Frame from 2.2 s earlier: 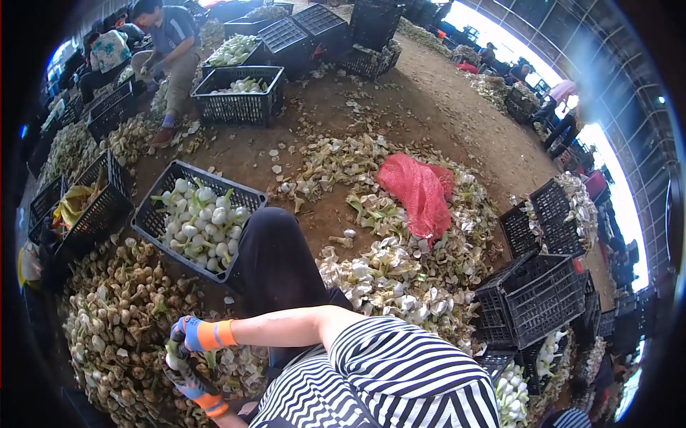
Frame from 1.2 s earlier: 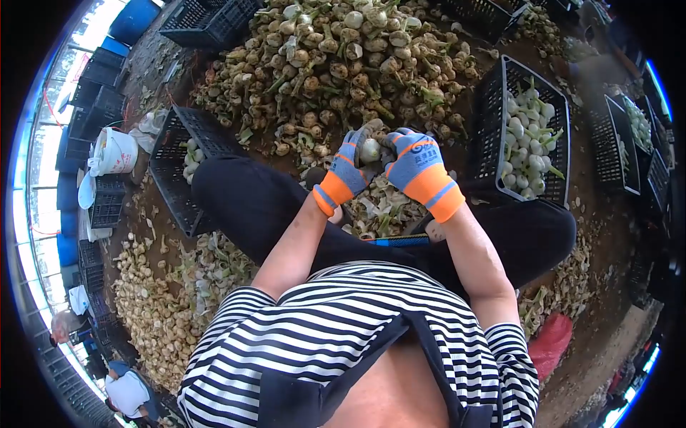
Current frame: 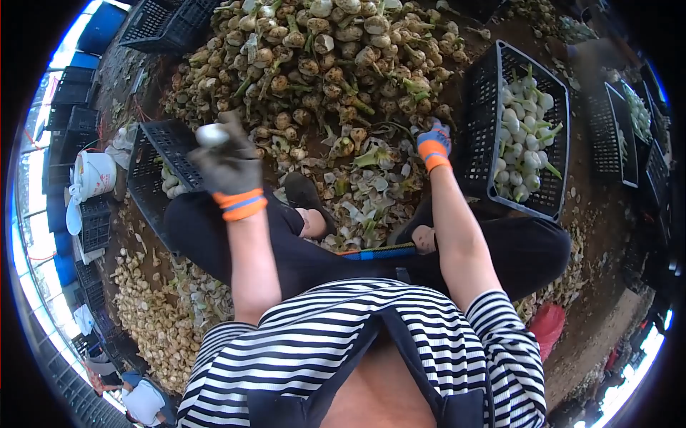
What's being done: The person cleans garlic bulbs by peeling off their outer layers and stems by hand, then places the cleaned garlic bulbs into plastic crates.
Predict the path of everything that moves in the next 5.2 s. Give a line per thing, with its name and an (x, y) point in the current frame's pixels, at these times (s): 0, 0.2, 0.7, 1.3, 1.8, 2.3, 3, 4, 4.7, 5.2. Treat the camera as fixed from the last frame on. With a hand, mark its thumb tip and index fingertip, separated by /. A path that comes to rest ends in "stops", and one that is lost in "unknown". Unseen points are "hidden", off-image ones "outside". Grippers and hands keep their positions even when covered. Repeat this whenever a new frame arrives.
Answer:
small white garlic bulb: (212, 135) (152, 154) hidden hidden hidden hidden hidden hidden hidden hidden
garlic bulb with short green stem: hidden hidden (336, 137) (333, 154) (332, 153) (329, 153) (327, 169) (303, 144) hidden hidden
garlic bulb with green stem: hidden hidden hidden hidden hidden hidden hidden hidden (374, 111) (336, 151)
left hand: (191, 151)/(209, 128) (197, 153)/(212, 140) (332, 141)/(330, 124) (338, 167)/(320, 140) (337, 173)/(318, 141) (333, 154)/(321, 133) (353, 188)/(331, 134) (273, 139)/(299, 121) (334, 126)/(348, 129) (340, 160)/(327, 127)
right hand: (420, 136)/(431, 123) (427, 126)/(432, 113) (361, 142)/(366, 112) (344, 146)/(339, 132) (360, 153)/(355, 136) (352, 152)/(350, 140) (351, 165)/(351, 154) (397, 177)/(403, 166) (371, 127)/(380, 97) (342, 150)/(341, 134)

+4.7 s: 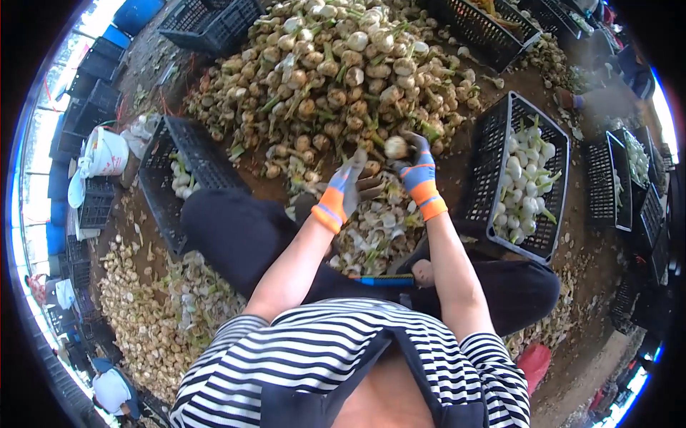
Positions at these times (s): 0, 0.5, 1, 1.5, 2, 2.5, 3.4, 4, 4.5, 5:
garlic bulb with green stem: (396, 148) (362, 178) (363, 179) (364, 175) (369, 175) (382, 189) (366, 193) (366, 192) (365, 178) (229, 152)
left hand: (358, 156)/(369, 161) (364, 187)/(356, 155) (366, 188)/(359, 161) (374, 192)/(357, 158) (372, 183)/(372, 165) (381, 214)/(386, 176) (379, 218)/(378, 173) (377, 211)/(375, 167) (353, 176)/(363, 159) (210, 164)/(223, 146)
right hand: (391, 161)/(403, 135) (369, 178)/(369, 163) (375, 179)/(373, 165) (385, 180)/(384, 165) (389, 181)/(390, 169) (408, 174)/(408, 166) (383, 207)/(389, 184) (384, 193)/(382, 182) (408, 175)/(398, 170) (421, 175)/(424, 166)

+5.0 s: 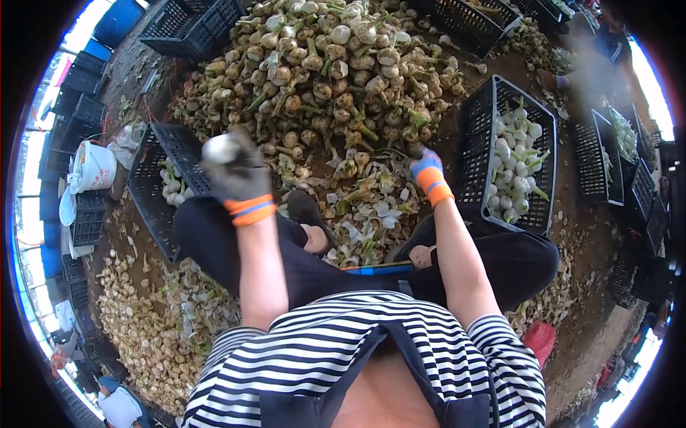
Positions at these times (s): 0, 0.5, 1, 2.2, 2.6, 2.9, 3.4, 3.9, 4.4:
large garlic bulb with thick green stem: hidden (398, 111) (368, 157) (365, 183) (363, 181) (363, 185) (357, 178) (255, 147) hidden
left hand: (202, 163)/(213, 144) (358, 148)/(341, 121) (382, 174)/(359, 137) (365, 204)/(365, 156) (380, 200)/(364, 147) (380, 203)/(367, 163) (348, 167)/(364, 161) (218, 157)/(243, 128) (328, 154)/(325, 139)
right hand: (411, 161)/(414, 153) (417, 109)/(416, 99) (378, 152)/(379, 138) (437, 154)/(436, 144) (394, 189)/(387, 169) (392, 190)/(392, 172) (403, 162)/(409, 147) (409, 181)/(413, 173) (395, 152)/(392, 145)

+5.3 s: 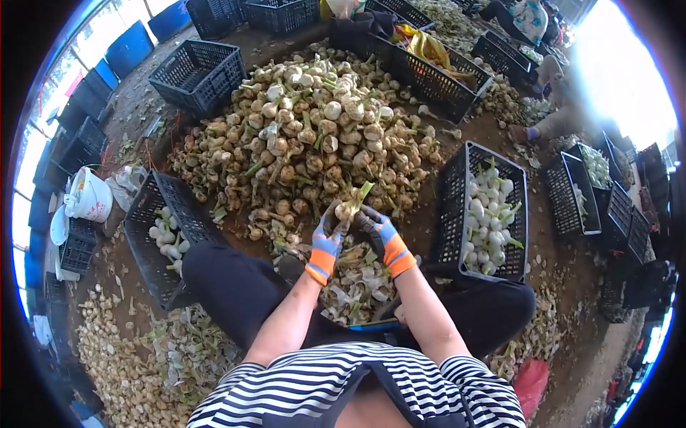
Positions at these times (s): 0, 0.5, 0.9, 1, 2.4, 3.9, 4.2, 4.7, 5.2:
garlic bulb with green stem: (347, 210) (359, 237) (359, 238) (358, 238) (347, 251) (348, 232) (352, 228) (334, 226) (194, 224)
left hand: (348, 226)/(338, 203) (371, 248)/(358, 221) (364, 243)/(353, 220) (366, 244)/(352, 219) (362, 267)/(352, 222) (343, 233)/(342, 222) (328, 221)/(334, 211) (307, 213)/(323, 205) (233, 203)/(251, 191)
right hand: (362, 214)/(356, 204) (370, 229)/(366, 217) (374, 236)/(373, 221) (373, 236)/(373, 221) (372, 252)/(368, 240) (362, 239)/(370, 222) (384, 227)/(384, 224) (352, 224)/(350, 218) (402, 211)/(410, 203)

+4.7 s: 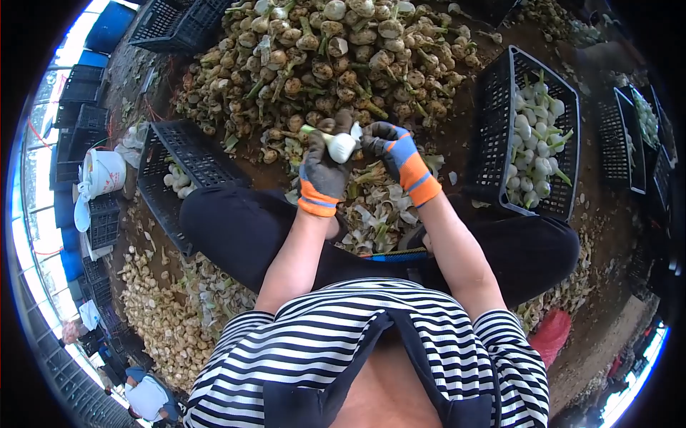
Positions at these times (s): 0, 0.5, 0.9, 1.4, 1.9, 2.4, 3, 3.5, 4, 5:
garlic bulb with green stem: (341, 147) (175, 179) hidden hidden hidden hidden hidden hidden hidden hidden
garlic bulb with green stem: hidden hidden hidden (372, 120) (374, 145) (379, 151) (366, 168) (368, 154) (329, 147) hidden
left hand: (306, 134)/(326, 121) (215, 141)/(234, 122) (345, 141)/(339, 124) (380, 141)/(363, 101) (361, 151)/(360, 125) (344, 141)/(372, 137) (380, 191)/(364, 140) (367, 172)/(351, 135) (302, 144)/(316, 128) (369, 154)/(358, 125)
right hand: (365, 141)/(364, 133) (434, 120)/(444, 112) (433, 119)/(441, 106) (401, 110)/(389, 103) (405, 154)/(403, 135) (406, 166)/(404, 153) (391, 180)/(394, 154) (388, 160)/(389, 144) (417, 180)/(421, 172) (373, 132)/(368, 124)

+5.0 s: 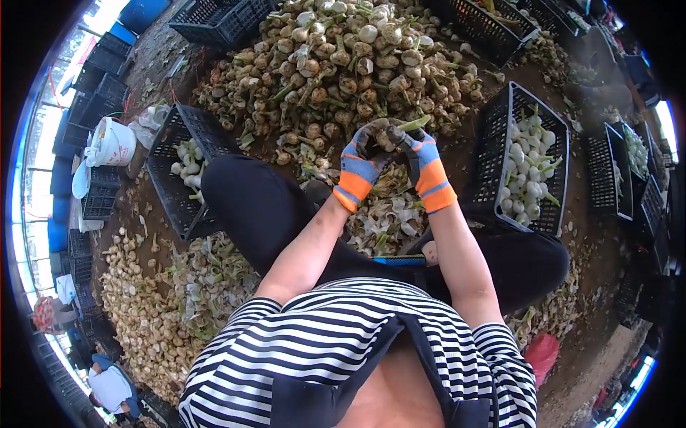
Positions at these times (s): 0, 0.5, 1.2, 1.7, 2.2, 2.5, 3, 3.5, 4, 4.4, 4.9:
garlic bulb with long thin stem: (387, 138) (389, 146) (389, 146) (396, 160) (393, 158) (400, 175) (387, 164) (391, 161) (390, 156) (392, 156) (205, 117)
left hand: (390, 150)/(385, 124) (391, 158)/(384, 132) (385, 148)/(387, 133) (400, 177)/(402, 143) (397, 166)/(395, 142) (402, 187)/(406, 153) (394, 178)/(389, 148) (390, 166)/(386, 148) (373, 151)/(379, 143) (374, 148)/(381, 141) (210, 133)/(228, 113)
right hand: (397, 131)/(393, 125) (406, 145)/(402, 133) (406, 153)/(406, 142) (423, 149)/(423, 142) (429, 143)/(430, 134) (441, 155)/(422, 142) (410, 170)/(411, 156) (406, 169)/(410, 151) (416, 159)/(416, 152) (418, 155)/(418, 147) (393, 161)/(388, 148)

